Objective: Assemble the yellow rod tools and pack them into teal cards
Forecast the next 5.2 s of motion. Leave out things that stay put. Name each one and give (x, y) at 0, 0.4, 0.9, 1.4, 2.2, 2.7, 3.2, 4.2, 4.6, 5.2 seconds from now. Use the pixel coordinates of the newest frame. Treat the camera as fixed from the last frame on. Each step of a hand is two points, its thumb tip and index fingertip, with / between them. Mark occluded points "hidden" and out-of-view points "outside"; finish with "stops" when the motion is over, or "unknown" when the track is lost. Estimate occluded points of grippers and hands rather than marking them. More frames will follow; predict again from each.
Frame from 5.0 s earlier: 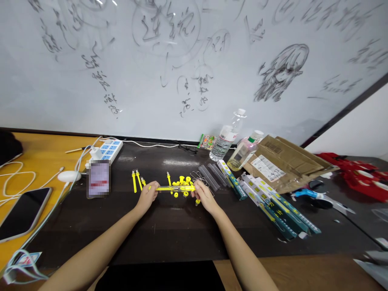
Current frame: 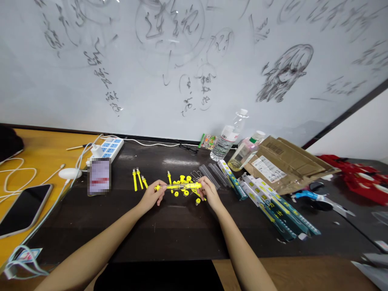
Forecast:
right hand: (201, 182)/(199, 186) (199, 183)/(200, 186) (199, 182)/(200, 189) (198, 182)/(201, 194) (198, 182)/(200, 193) (199, 183)/(199, 188) (199, 182)/(202, 196) (197, 183)/(200, 194) (198, 182)/(199, 188) (198, 181)/(200, 194)

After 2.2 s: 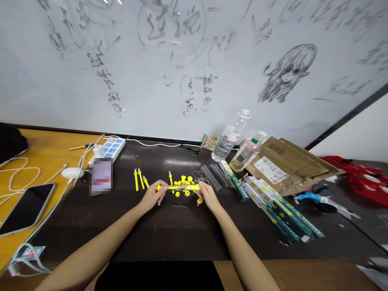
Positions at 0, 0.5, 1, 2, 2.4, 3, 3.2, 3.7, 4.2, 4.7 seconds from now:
right hand: (199, 183)/(201, 193) (200, 184)/(200, 188) (200, 182)/(203, 196) (199, 183)/(201, 195) (199, 183)/(200, 189) (199, 181)/(201, 194) (198, 183)/(199, 190) (198, 183)/(200, 193) (197, 184)/(195, 184) (198, 185)/(197, 184)

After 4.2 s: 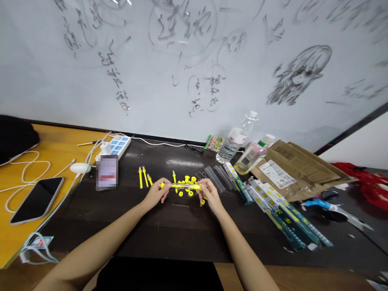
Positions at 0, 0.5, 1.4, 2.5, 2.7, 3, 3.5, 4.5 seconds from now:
yellow rod tool with clear tube: (181, 186) (181, 185) (183, 186) (189, 200) (188, 201) (188, 202) (185, 196) (181, 196)
left hand: (171, 184)/(170, 186) (171, 185)/(169, 186) (173, 188)/(170, 189) (185, 228)/(192, 196) (186, 232)/(194, 199) (186, 233)/(196, 198) (181, 213)/(190, 188) (179, 202)/(187, 192)
right hand: (201, 185)/(199, 184) (202, 185)/(202, 185) (203, 184)/(203, 182) (201, 183)/(198, 179) (201, 184)/(197, 180) (199, 184)/(194, 179) (197, 185)/(196, 182) (194, 192)/(193, 190)

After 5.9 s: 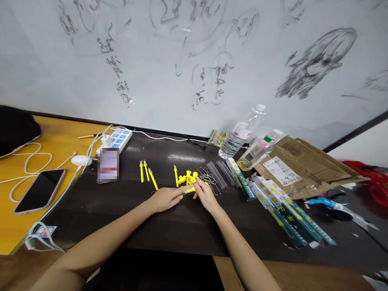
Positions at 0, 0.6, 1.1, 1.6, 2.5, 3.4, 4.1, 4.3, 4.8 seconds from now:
right hand: (194, 184)/(197, 192) (194, 188)/(193, 186) (196, 186)/(195, 185) (193, 185)/(197, 194) (194, 186)/(197, 192) (195, 189)/(193, 185) stops

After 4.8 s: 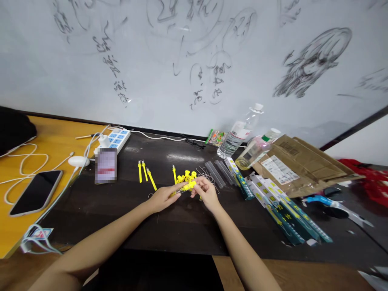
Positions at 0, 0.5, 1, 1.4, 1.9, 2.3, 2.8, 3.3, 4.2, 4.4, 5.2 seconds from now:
yellow rod tool with clear tube: (180, 191) (180, 190) (180, 192) (179, 191) (181, 191) (182, 193) (180, 191) (180, 191) (179, 191) (178, 189) (150, 169)
left hand: (180, 195)/(186, 183) (179, 195)/(185, 178) (180, 195)/(187, 181) (180, 196)/(187, 182) (181, 196)/(188, 182) (181, 197)/(190, 185) (180, 196)/(186, 183) (180, 195)/(186, 181) (181, 195)/(187, 184) (179, 191)/(184, 183) (149, 162)/(150, 160)
right hand: (194, 185)/(194, 183) (193, 186)/(194, 184) (193, 186)/(191, 182) (193, 187)/(191, 183) (193, 187)/(190, 183) (192, 187)/(196, 188) (193, 188)/(191, 185) (192, 186)/(192, 183) (189, 187)/(188, 183) (191, 185)/(189, 178) (171, 182)/(171, 182)

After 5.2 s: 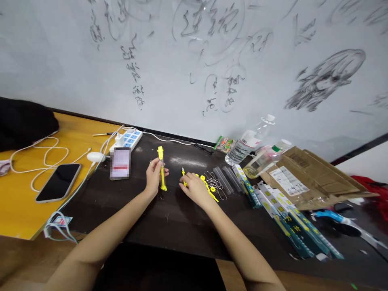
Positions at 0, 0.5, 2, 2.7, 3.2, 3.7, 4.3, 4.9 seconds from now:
yellow rod tool with clear tube: (162, 169) (178, 187) (178, 197) (177, 201) stops
left hand: (163, 163)/(163, 161) (183, 179)/(182, 177) (189, 188)/(187, 187) (191, 193)/(190, 192) (192, 193)/(191, 195) (192, 193)/(190, 195) (192, 194)/(190, 197) (191, 188)/(189, 193)
right hand: (181, 184)/(181, 184) (221, 180)/(220, 182) (195, 191)/(198, 190) (194, 190)/(193, 191) (194, 192)/(193, 192) (194, 192)/(192, 191) (194, 191)/(193, 192) (193, 189)/(196, 185)

